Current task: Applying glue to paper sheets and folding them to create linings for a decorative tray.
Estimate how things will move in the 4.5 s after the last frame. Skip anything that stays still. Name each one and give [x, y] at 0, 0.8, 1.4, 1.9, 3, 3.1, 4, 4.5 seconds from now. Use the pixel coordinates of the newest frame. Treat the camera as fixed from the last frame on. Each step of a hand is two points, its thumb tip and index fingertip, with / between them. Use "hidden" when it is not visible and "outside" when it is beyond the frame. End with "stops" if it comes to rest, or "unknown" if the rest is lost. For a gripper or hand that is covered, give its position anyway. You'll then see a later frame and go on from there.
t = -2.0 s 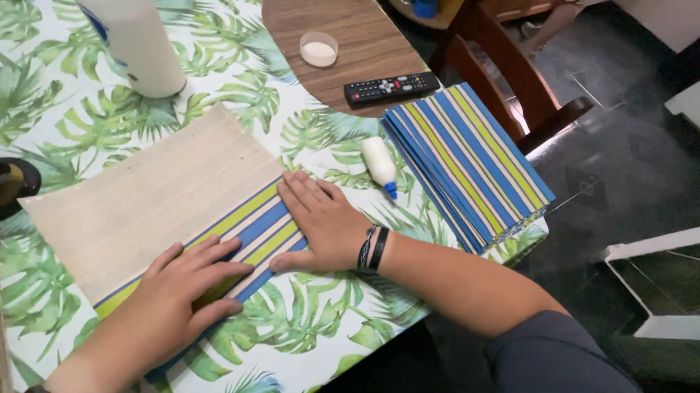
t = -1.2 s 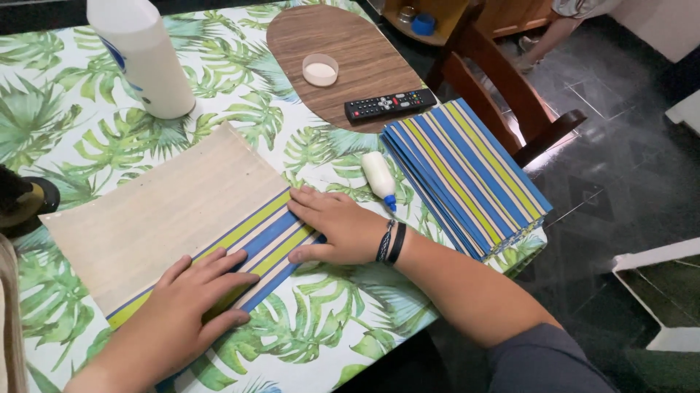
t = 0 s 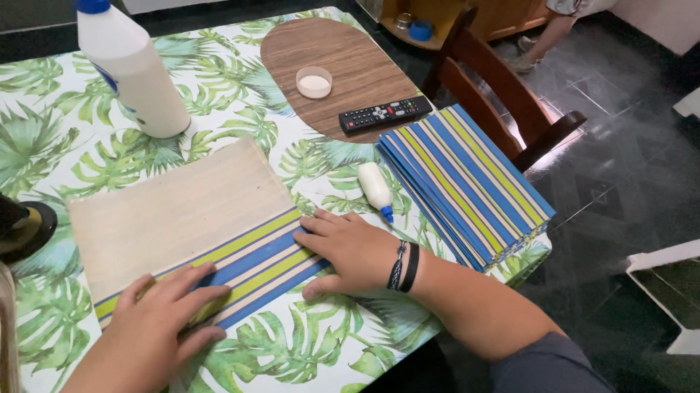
left hand: [221, 330]/[225, 294] [231, 319]/[221, 280] [232, 320]/[222, 277] stops
right hand: [305, 295]/[292, 233] [299, 301]/[294, 262] stops

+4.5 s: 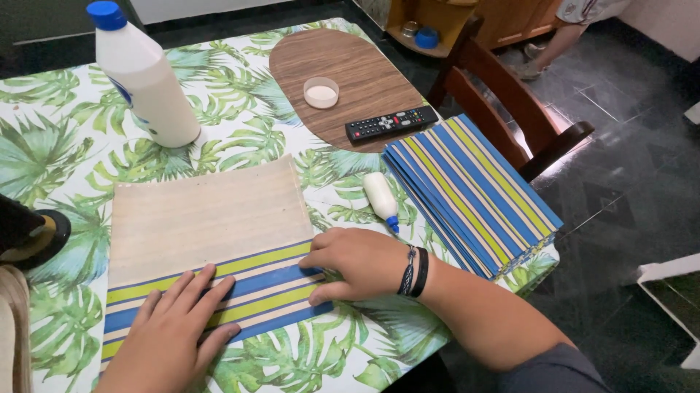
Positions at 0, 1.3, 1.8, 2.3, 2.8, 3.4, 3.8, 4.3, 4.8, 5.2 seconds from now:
blue and green striped paper sheet with beige back: [212, 257] [213, 253] [221, 253] [228, 253] [227, 252] [238, 235] [221, 275] [258, 273] [270, 278] [262, 283]
left hand: [237, 329]/[232, 281] [242, 325]/[234, 279] [233, 338]/[213, 276] [230, 340]/[212, 279] [230, 339]/[213, 280] [195, 319]/[166, 265] [221, 317]/[181, 268] [239, 359]/[216, 271] [237, 361]/[219, 267] [246, 345]/[222, 267]
right hand: [311, 302]/[301, 270] [311, 303]/[300, 266] [318, 225]/[311, 217] [313, 210]/[309, 194] [316, 216]/[308, 189] [324, 225]/[321, 184] [322, 297]/[293, 256] [326, 247]/[329, 232] [303, 220]/[288, 203] [300, 222]/[277, 201]

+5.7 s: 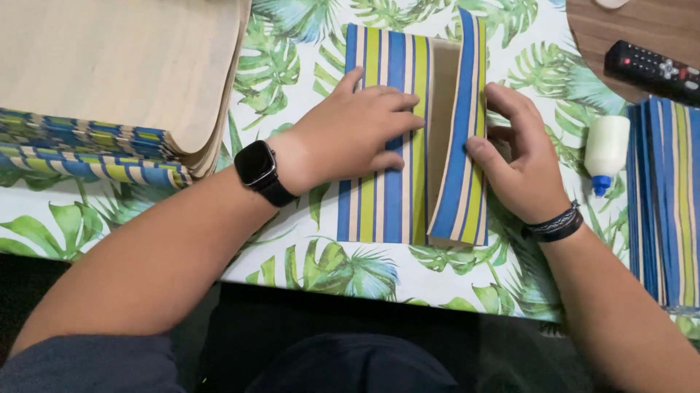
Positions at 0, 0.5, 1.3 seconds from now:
left hand: [404, 171]/[419, 125] [425, 169]/[414, 164] [407, 173]/[400, 165]
right hand: [476, 137]/[489, 87] [454, 165]/[468, 101] [436, 179]/[452, 106]

